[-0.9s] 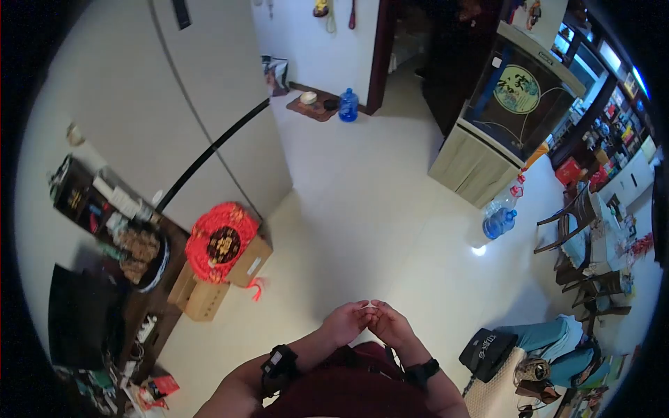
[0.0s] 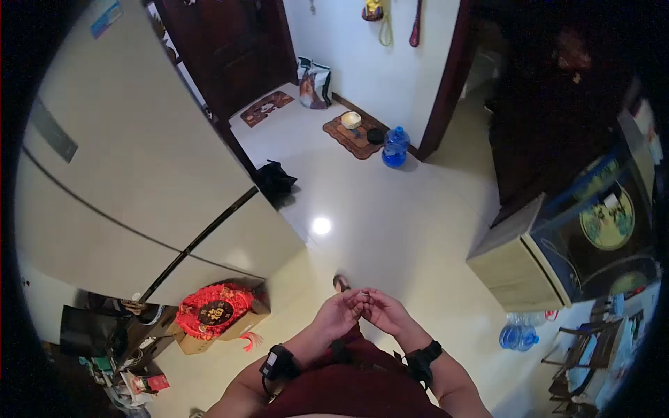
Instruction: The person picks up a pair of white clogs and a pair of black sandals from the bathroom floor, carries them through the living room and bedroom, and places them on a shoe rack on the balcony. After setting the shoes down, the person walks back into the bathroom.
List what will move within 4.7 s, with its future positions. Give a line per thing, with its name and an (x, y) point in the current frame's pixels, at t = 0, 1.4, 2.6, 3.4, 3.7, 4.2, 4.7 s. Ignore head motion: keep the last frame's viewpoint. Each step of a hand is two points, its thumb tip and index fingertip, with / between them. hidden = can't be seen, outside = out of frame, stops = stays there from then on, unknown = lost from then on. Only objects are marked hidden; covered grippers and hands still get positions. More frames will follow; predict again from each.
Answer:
small thin white stick: (365, 296) (301, 61) (219, 58) (159, 96) (139, 113) (114, 139) (94, 167)
left hand: (351, 292)/(360, 292) (298, 63)/(302, 62) (217, 57)/(218, 57) (158, 97)/(158, 97) (140, 114)/(139, 115) (114, 140)/(113, 140) (93, 167)/(94, 168)
right hand: (374, 293)/(365, 290) (305, 57)/(300, 61) (221, 55)/(219, 57) (160, 92)/(159, 94) (139, 110)/(138, 112) (113, 138)/(113, 140) (94, 164)/(94, 166)

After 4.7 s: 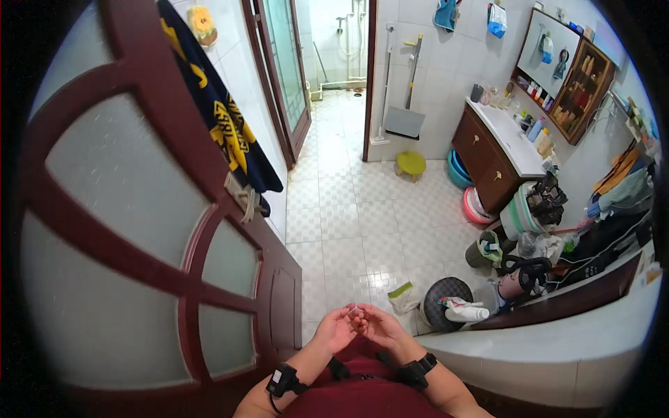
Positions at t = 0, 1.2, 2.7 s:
small thin white stick: (353, 310) (337, 92) (349, 45)
left hand: (346, 311)/(353, 306) (332, 93)/(335, 92) (347, 45)/(349, 46)
right hand: (368, 308)/(360, 307) (342, 92)/(339, 92) (352, 45)/(350, 45)

